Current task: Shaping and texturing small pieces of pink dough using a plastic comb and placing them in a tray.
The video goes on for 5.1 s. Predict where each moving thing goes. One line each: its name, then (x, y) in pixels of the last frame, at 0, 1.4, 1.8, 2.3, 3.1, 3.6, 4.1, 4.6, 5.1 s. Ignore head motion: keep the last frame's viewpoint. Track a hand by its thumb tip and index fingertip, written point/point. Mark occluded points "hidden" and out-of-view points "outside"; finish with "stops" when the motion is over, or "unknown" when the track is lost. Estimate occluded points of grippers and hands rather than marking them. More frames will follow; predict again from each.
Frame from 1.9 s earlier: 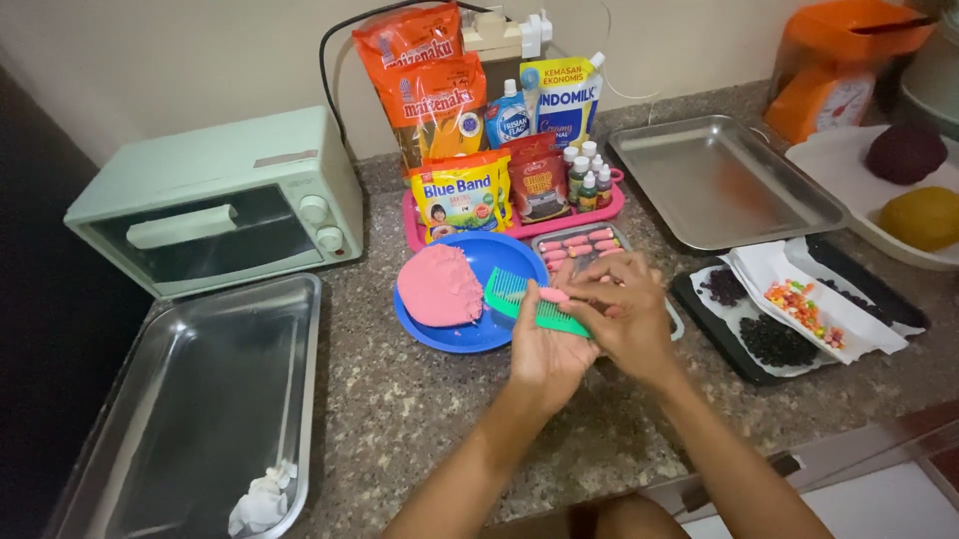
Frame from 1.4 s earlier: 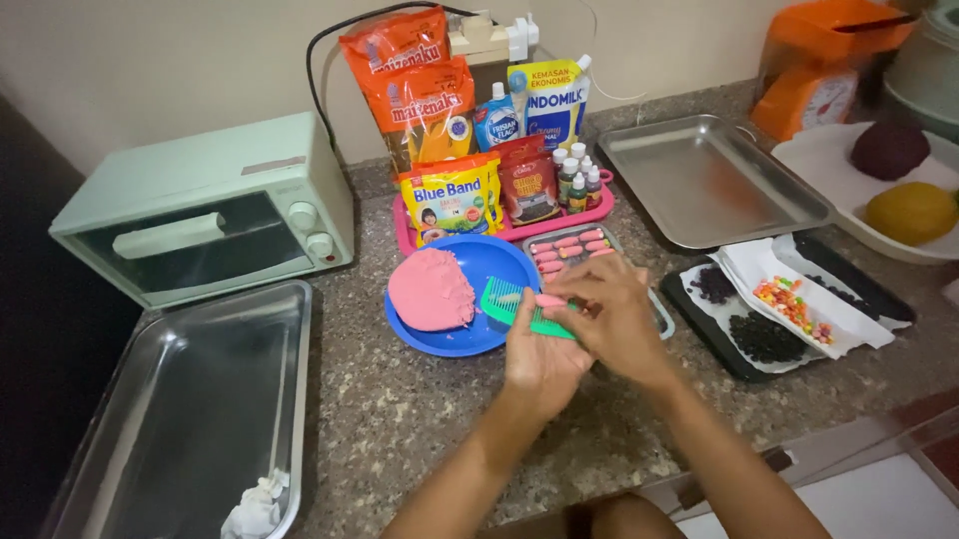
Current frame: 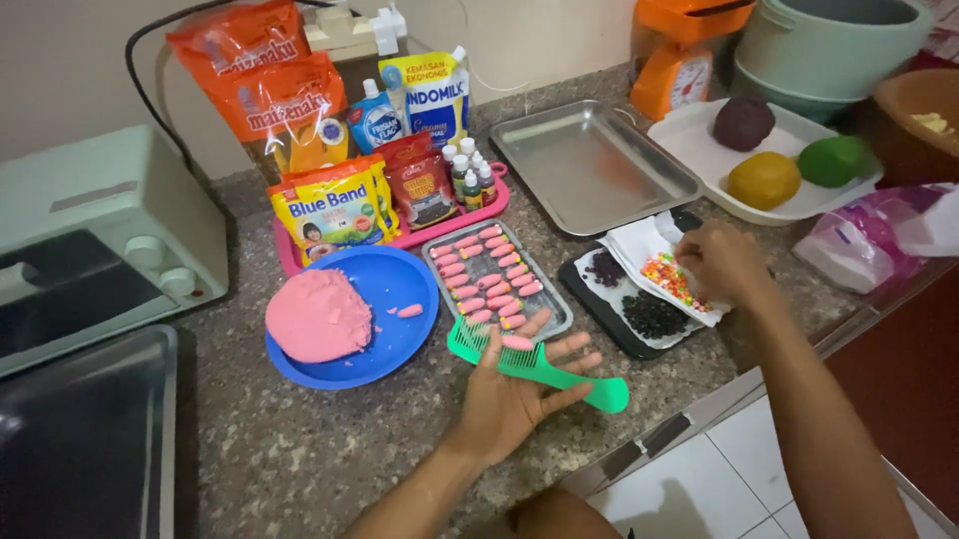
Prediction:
green plastic comb: (535, 367) (517, 370) (516, 370) (538, 375) (539, 370) (520, 368) (512, 366) (529, 377) (529, 374)
small pink dough piece with sprinkle tip: (517, 343) (513, 348) (513, 350) (522, 348) (523, 344) (516, 347) (512, 347) (514, 352) (492, 286)
left hand: (494, 324)/(547, 311) (495, 330)/(554, 339) (494, 333)/(554, 325) (498, 328)/(549, 321) (501, 324)/(551, 317) (494, 329)/(550, 335) (490, 330)/(541, 315) (496, 329)/(547, 314) (485, 324)/(557, 327)
right hand: (689, 256)/(682, 265) (525, 366)/(525, 362) (529, 358)/(528, 359) (662, 251)/(656, 249) (680, 252)/(676, 260) (538, 336)/(535, 337) (522, 359)/(527, 344) (516, 333)/(506, 326) (488, 280)/(493, 287)

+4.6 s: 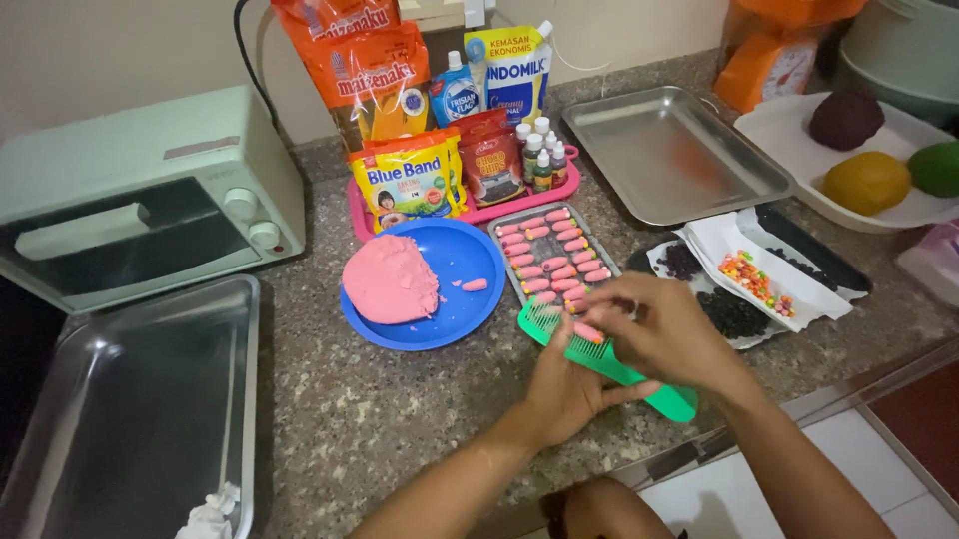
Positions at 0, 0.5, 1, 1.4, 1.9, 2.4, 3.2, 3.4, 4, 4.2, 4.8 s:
green plastic comb: (601, 359) (598, 358) (592, 352) (592, 351) (589, 349) (426, 251) (414, 254) (413, 253) (351, 250) (350, 247) (367, 246)
small pink dough piece with sprinkle tip: (589, 332) (567, 265) hidden hidden hidden hidden hidden hidden hidden hidden hidden
small pink dough piece: (475, 284) (475, 284) (475, 284) (475, 284) (475, 284) (461, 285) (436, 287) (429, 290) (365, 281) (364, 278) (382, 280)
left hand: (572, 307)/(623, 299) (558, 303)/(630, 314) (552, 303)/(624, 311) (553, 303)/(620, 311) (550, 303)/(618, 313) (370, 237)/(421, 204) (367, 236)/(408, 207) (368, 235)/(415, 203) (305, 257)/(330, 210) (302, 257)/(326, 211) (317, 256)/(346, 210)
right hand: (593, 313)/(582, 306) (564, 259)/(568, 267) (530, 240)/(530, 238) (538, 234)/(539, 232) (536, 235)/(537, 233) (506, 250)/(496, 234) (429, 297)/(416, 286) (420, 296)/(408, 286) (441, 251)/(438, 248) (438, 271)/(433, 269) (443, 281)/(434, 283)

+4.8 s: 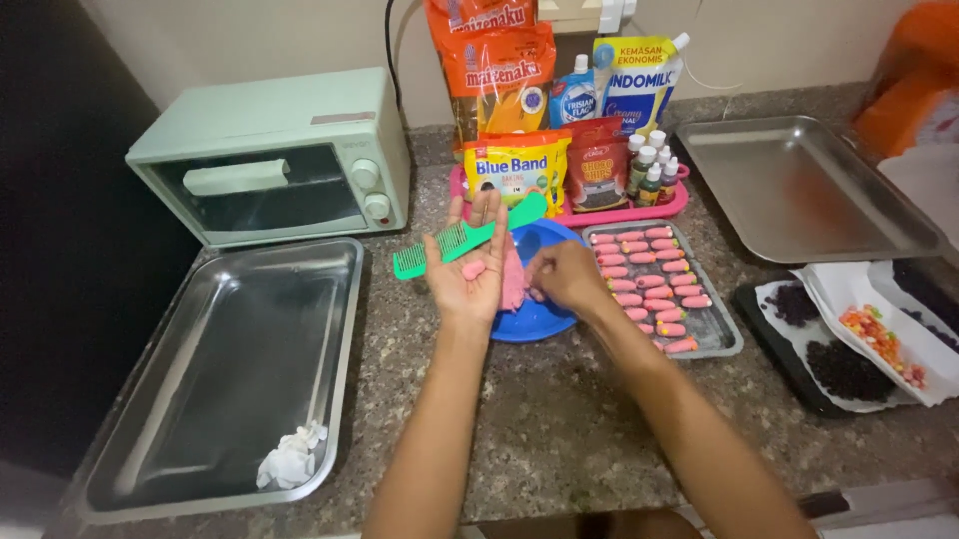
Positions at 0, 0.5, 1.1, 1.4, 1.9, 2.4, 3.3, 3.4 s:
green plastic comb: (469, 235) (467, 238) (473, 239) (489, 241) (500, 244) (506, 249) stops
small pink dough piece: (474, 269) (471, 271) (478, 273) (495, 275) (499, 290) (508, 288) (521, 269) (512, 280)
left hand: (423, 237)/(458, 197) (421, 237)/(454, 199) (428, 237)/(462, 200) (440, 234)/(477, 198) (454, 232)/(489, 199) (457, 239)/(497, 205) (466, 227)/(511, 205) (466, 227)/(512, 207)
right hand: (532, 282)/(523, 282) (531, 299)/(529, 302) (546, 284)/(540, 294) (518, 271)/(514, 259) (502, 293)/(492, 285) (511, 289)/(499, 278) (515, 273)/(509, 258) (507, 285)/(497, 271)

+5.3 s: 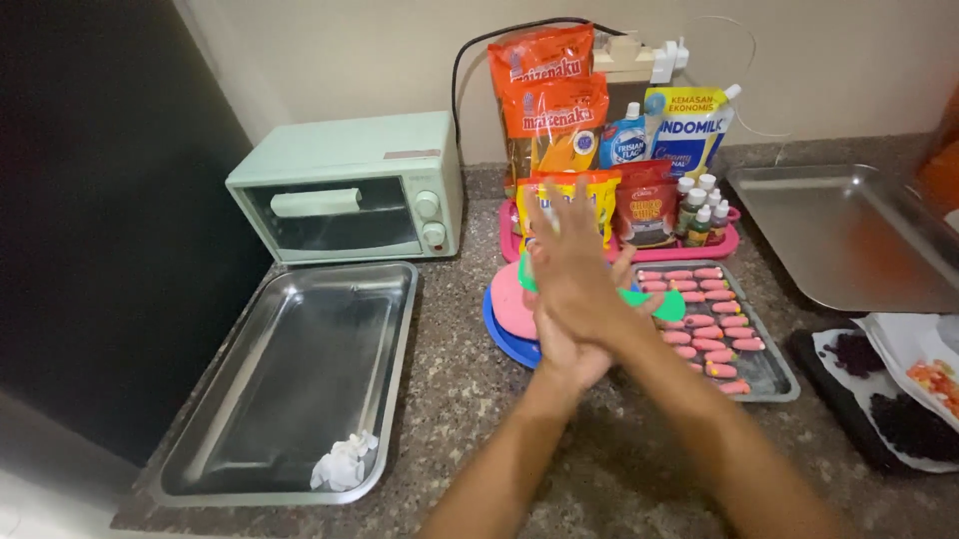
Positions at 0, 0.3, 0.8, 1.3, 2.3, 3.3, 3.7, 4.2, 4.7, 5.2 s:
green plastic comb: (626, 298) (574, 285) (562, 291) (649, 315) (631, 312) (668, 439) (587, 413) (599, 430) (648, 441) (601, 421)
left hand: (538, 264)/(586, 227) (534, 251)/(590, 228) (533, 254)/(601, 242) (539, 266)/(595, 241) (578, 269)/(557, 227) (561, 454)/(582, 376) (544, 385)/(609, 346) (569, 392)/(620, 362) (556, 386)/(623, 353) (552, 387)/(622, 350)
right hand: (555, 230)/(548, 182) (572, 309)/(592, 222) (584, 272)/(577, 221) (529, 257)/(525, 201) (553, 250)/(545, 199) (576, 440)/(559, 383) (590, 393)/(574, 337) (585, 388)/(569, 333) (589, 388)/(574, 332) (615, 375)/(598, 321)

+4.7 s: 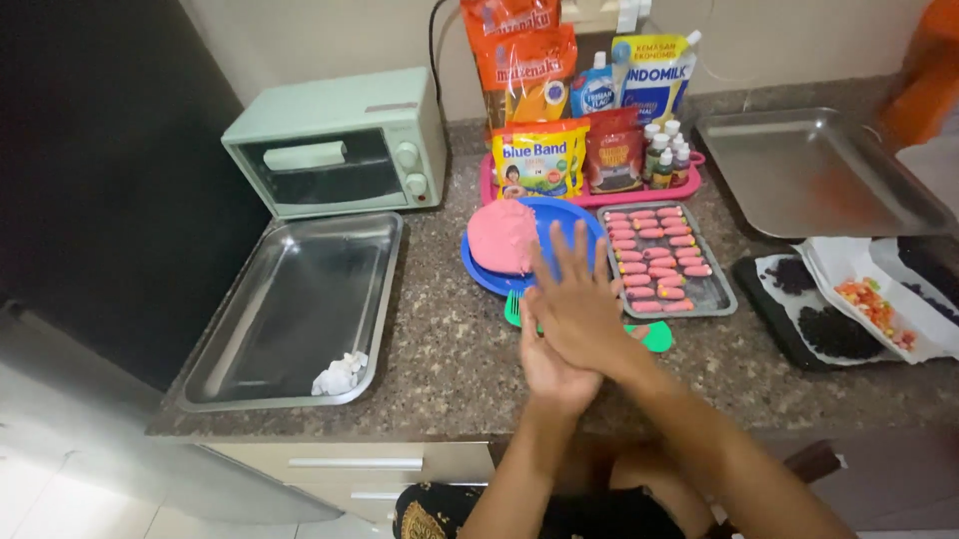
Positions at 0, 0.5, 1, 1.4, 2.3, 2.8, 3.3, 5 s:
green plastic comb: (581, 322) (552, 318) (578, 318) (580, 316) (571, 319) (561, 317) (579, 319) (555, 320)
left hand: (508, 284)/(562, 251) (511, 291)/(572, 260) (514, 299)/(573, 269) (532, 292)/(588, 269) (514, 288)/(574, 262) (523, 294)/(586, 272) (521, 299)/(582, 271) (520, 290)/(598, 270)
right hand: (539, 288)/(526, 242) (561, 277)/(548, 232) (576, 353)/(568, 341) (575, 352)/(570, 350) (533, 294)/(541, 260) (561, 305)/(549, 295) (568, 345)/(562, 341) (542, 283)/(516, 239)

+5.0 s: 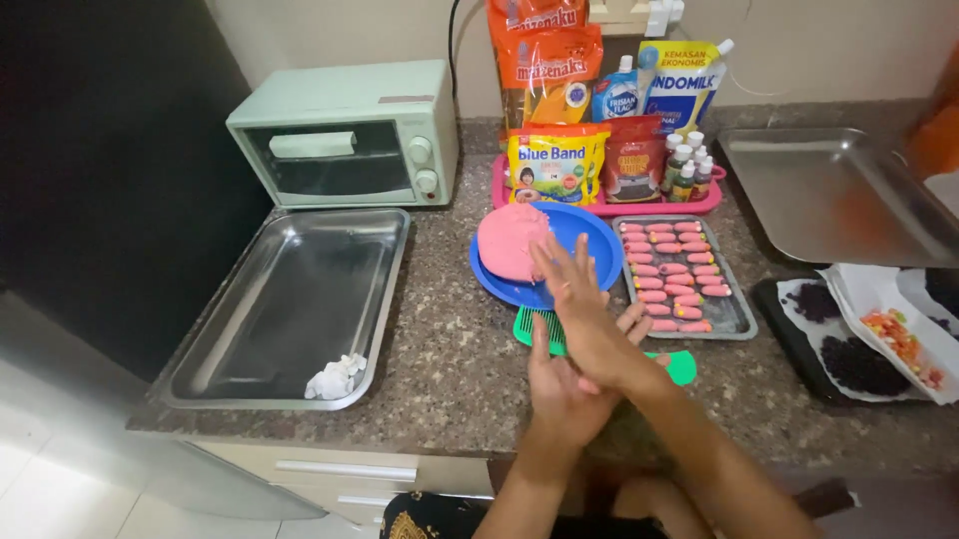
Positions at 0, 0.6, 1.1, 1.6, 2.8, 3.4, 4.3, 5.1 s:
green plastic comb: (563, 338) (562, 338) (610, 344) (603, 341) (586, 340) (552, 338) (584, 345) (587, 338)
small pink dough piece: (589, 385) (573, 384) hidden hidden hidden (572, 380) hidden (571, 332)
left hand: (528, 304)/(611, 288) (518, 302)/(593, 278) (527, 308)/(590, 275) (536, 315)/(590, 285) (505, 299)/(579, 266) (497, 286)/(583, 270) (547, 305)/(610, 283) (544, 314)/(593, 288)
right hand: (554, 301)/(528, 250) (550, 295)/(510, 247) (512, 325)/(497, 269) (478, 385)/(464, 311) (547, 299)/(547, 243) (547, 334)/(537, 253) (559, 254)/(557, 208) (563, 331)/(563, 322)

